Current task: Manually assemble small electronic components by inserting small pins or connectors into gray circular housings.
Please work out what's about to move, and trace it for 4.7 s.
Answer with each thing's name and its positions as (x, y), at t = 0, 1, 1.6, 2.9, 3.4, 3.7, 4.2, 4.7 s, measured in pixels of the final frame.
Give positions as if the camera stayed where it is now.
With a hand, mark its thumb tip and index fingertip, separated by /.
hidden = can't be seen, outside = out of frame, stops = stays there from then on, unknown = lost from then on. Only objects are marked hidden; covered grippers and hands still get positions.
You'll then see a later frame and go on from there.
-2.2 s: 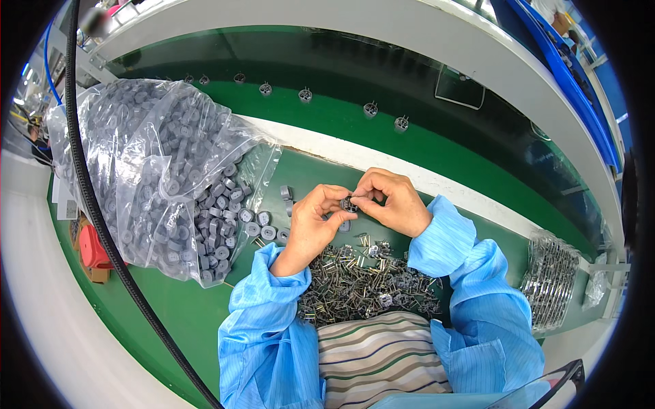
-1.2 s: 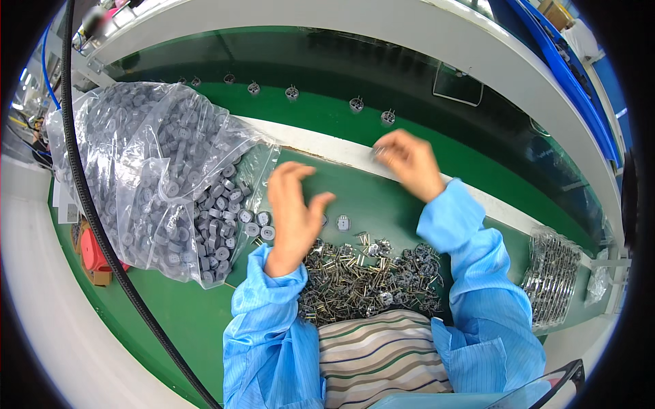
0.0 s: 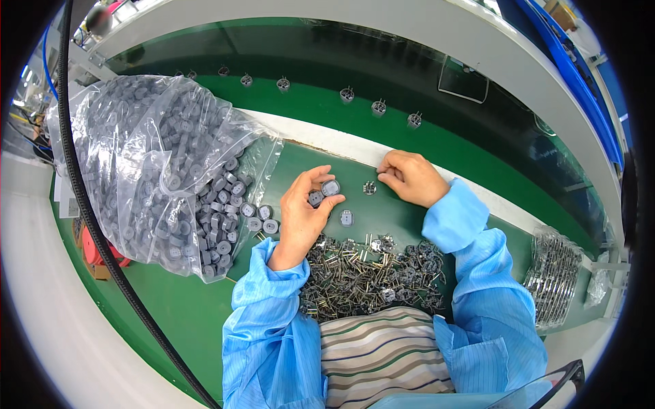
gray round housing: (331, 188) (348, 203) (392, 145) (410, 118) stops
gray round housing: (316, 198) (334, 207) (316, 199) (327, 174) (333, 190) (329, 187) (336, 188) (355, 200)
metal pin insert: (369, 187) (349, 200) (392, 143) hidden hidden hidden hidden hidden
metal pin insert: hidden hidden hidden hidden hidden (370, 207) (371, 188) (354, 198)
left hand: (339, 196)/(328, 168) (356, 210)/(348, 191) (343, 195)/(334, 184) (328, 186)/(324, 161) (340, 189)/(332, 176) (337, 186)/(329, 175) (342, 196)/(335, 176) (352, 205)/(353, 185)
right hand: (383, 182)/(386, 177) (359, 201)/(360, 194) (396, 148)/(390, 135) (371, 249)/(364, 243) (368, 249)/(366, 245) (377, 206)/(376, 201) (374, 185)/(379, 181) (360, 199)/(365, 192)

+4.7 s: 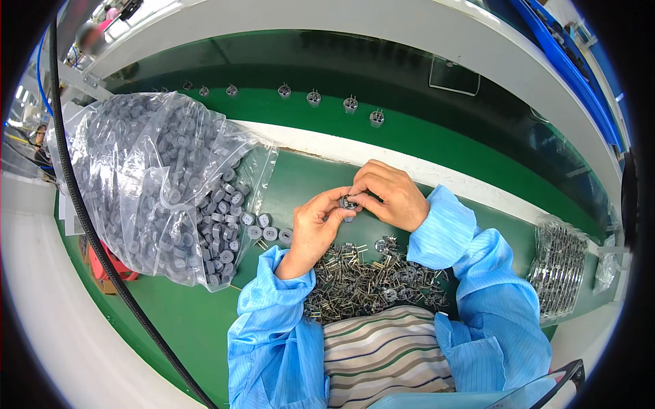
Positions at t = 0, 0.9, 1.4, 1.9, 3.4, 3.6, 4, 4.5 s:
gray round housing: (348, 202) (415, 122) (379, 117) stops
gray round housing: (349, 218) (346, 213) (338, 200) (334, 193) (396, 132) (423, 122) (387, 114) (387, 114)
gray round housing: hidden hidden hidden hidden (322, 218) (322, 218) (331, 192) (332, 194)
gray round housing: hidden hidden hidden hidden (310, 231) (310, 231) (315, 215) (320, 195)
metal pin insert: hidden hidden hidden hidden (371, 238) (371, 238) (370, 240) (365, 211)
left hand: (348, 207)/(348, 187) (344, 227)/(347, 204) (345, 211)/(341, 194) (338, 201)/(331, 184) (302, 204)/(304, 188) (304, 227)/(310, 204) (328, 199)/(328, 183) (336, 204)/(332, 186)
right hand: (355, 201)/(359, 193) (412, 120)/(416, 114) (378, 241)/(375, 234) (386, 239)/(378, 227) (402, 131)/(400, 123) (428, 118)/(429, 112) (371, 242)/(363, 232) (367, 213)/(366, 207)

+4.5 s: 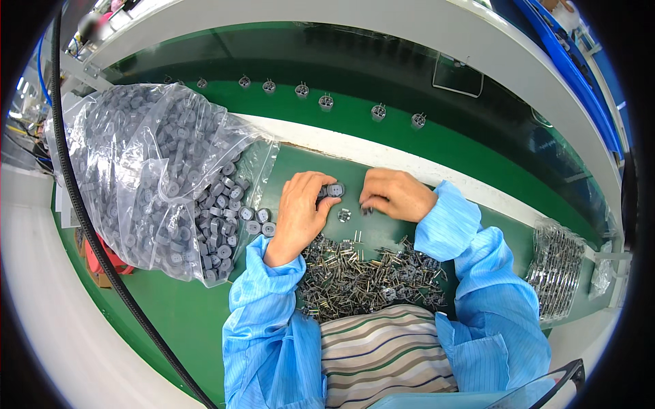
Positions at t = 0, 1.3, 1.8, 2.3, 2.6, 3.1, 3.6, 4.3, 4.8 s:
gray round housing: (335, 190) (349, 202) (383, 151) (414, 117) stops
gray round housing: (321, 191) (335, 204) (327, 194) (314, 176) (320, 187) (318, 176) (343, 197) (344, 198) (435, 121)
metal pin insert: (366, 209) (352, 202) (382, 151) hidden hidden hidden hidden hidden hidden
metal pin insert: hidden hidden hidden hidden (350, 242) (361, 188) (345, 195) (344, 198) hidden
left hand: (337, 201)/(333, 182) (353, 211)/(348, 192) (342, 192)/(338, 183) (324, 183)/(318, 158) (334, 194)/(320, 176) (328, 185)/(321, 162) (352, 205)/(344, 187) (352, 205)/(343, 189) (264, 221)/(267, 206)
right hand: (368, 211)/(367, 205) (356, 203)/(360, 195) (387, 150)/(383, 145) (378, 222)/(368, 211) (361, 248)/(355, 239) (366, 183)/(369, 177) (348, 196)/(356, 189) (350, 197)/(356, 189) (439, 115)/(440, 110)

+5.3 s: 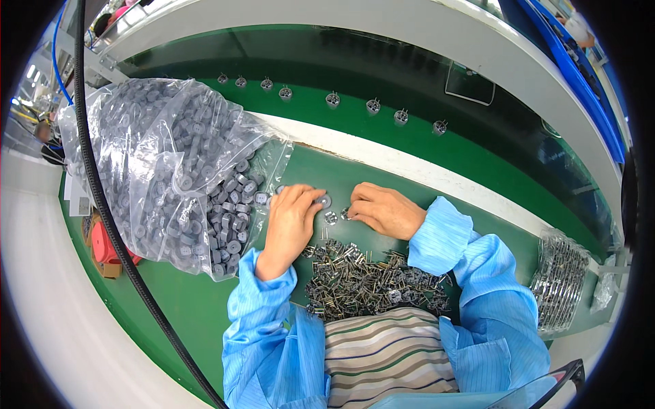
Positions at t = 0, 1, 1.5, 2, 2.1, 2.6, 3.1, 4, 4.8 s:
gray round housing: (323, 201) (347, 187) (360, 213) (358, 220) (360, 222) (385, 177) (399, 107) stops
gray round housing: (308, 224) (339, 204) (344, 219) (345, 223) (345, 225) (327, 203) (305, 175) (354, 195) (356, 204)
metal pin insert: (347, 214) (375, 189) (363, 211) (360, 219) (361, 221) hidden hidden hidden hidden
metal pin insert: hidden hidden hidden hidden hidden hidden (336, 214) (368, 191) (356, 205)
left hand: (317, 206)/(321, 193) (338, 180)/(355, 174) (366, 226)/(372, 203) (367, 230)/(377, 215) (367, 233)/(378, 219) (360, 208)/(356, 170) (316, 179)/(309, 158) (358, 204)/(356, 180) (367, 212)/(355, 195)
right hand: (357, 220)/(351, 214) (378, 187)/(382, 182) (369, 211)/(370, 203) (369, 224)/(367, 214) (367, 224)/(365, 213) (385, 176)/(382, 171) (374, 181)/(372, 173) (373, 190)/(375, 184) (359, 205)/(368, 195)

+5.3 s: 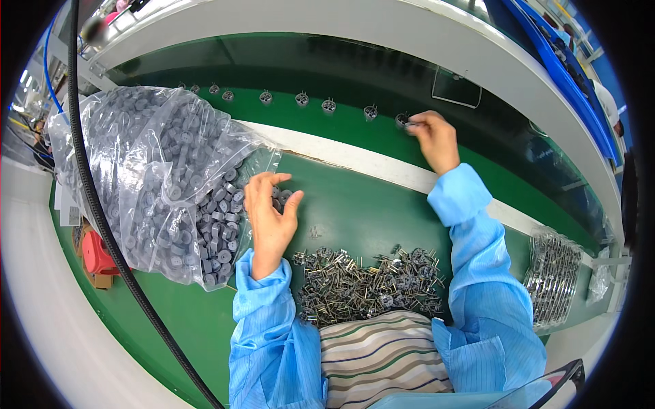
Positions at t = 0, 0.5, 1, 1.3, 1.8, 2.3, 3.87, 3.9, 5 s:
gray round housing: (286, 196) (297, 196) (287, 184) (307, 190) (309, 190) (317, 194) (338, 203) (338, 203) (385, 147)
gray round housing: (281, 205) (288, 204) (295, 203) (305, 205) (303, 205) (308, 208) (322, 210) (322, 211) (308, 206)
metal pin insert: hidden hidden hidden hidden (349, 225) (354, 195) (363, 201) (360, 204) hidden
left hand: (296, 194)/(286, 176) (301, 205)/(296, 187) (279, 184)/(287, 169) (307, 187)/(312, 172) (319, 194)/(309, 175) (326, 201)/(320, 180) (342, 212)/(335, 194) (343, 212)/(336, 194) (328, 200)/(321, 197)
right hand: (412, 127)/(413, 119) (344, 245)/(335, 230) (337, 262)/(330, 257) (345, 251)/(342, 243) (355, 225)/(341, 212) (360, 194)/(357, 185) (364, 197)/(363, 193) (362, 202)/(361, 197) (389, 143)/(389, 140)

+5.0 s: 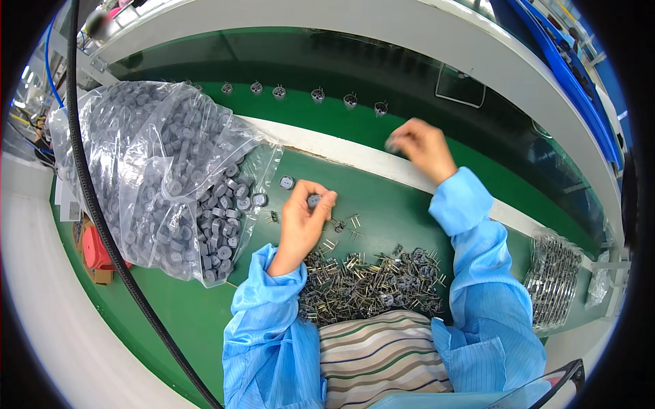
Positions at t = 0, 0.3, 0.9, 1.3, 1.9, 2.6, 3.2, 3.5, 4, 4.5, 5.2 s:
gray round housing: (393, 144) (421, 125) (393, 117) stops
gray round housing: (314, 201) (314, 188) (329, 193) (335, 196) (343, 197) (342, 205) (345, 207) (349, 209) (426, 131) (420, 128) (420, 128)
gray round housing: (287, 183) (287, 183) (287, 183) (287, 183) (287, 183) (287, 183) (287, 183) (287, 183) (294, 183) (306, 189) (334, 193)
metal pin insert: hidden hidden (358, 209) (355, 205) (347, 215) (349, 206) (346, 203) (348, 207) hidden hidden hidden
metal pin insert: hidden hidden hidden hidden hidden hidden hidden hidden (338, 224) (356, 188) (355, 200)
left hand: (334, 196)/(327, 192) (315, 185)/(323, 174) (337, 200)/(334, 179) (334, 205)/(334, 186) (342, 203)/(347, 181) (348, 217)/(349, 188) (351, 215)/(354, 193) (354, 218)/(356, 194) (293, 194)/(285, 174) (316, 197)/(306, 174) (331, 200)/(334, 174)
right hand: (397, 140)/(396, 137) (418, 125)/(420, 117) (365, 201)/(369, 192) (359, 206)/(355, 198) (353, 212)/(351, 205) (353, 208)/(357, 201) (354, 206)/(360, 202) (350, 208)/(349, 191) (430, 123)/(432, 114) (360, 199)/(355, 191) (353, 199)/(352, 189)

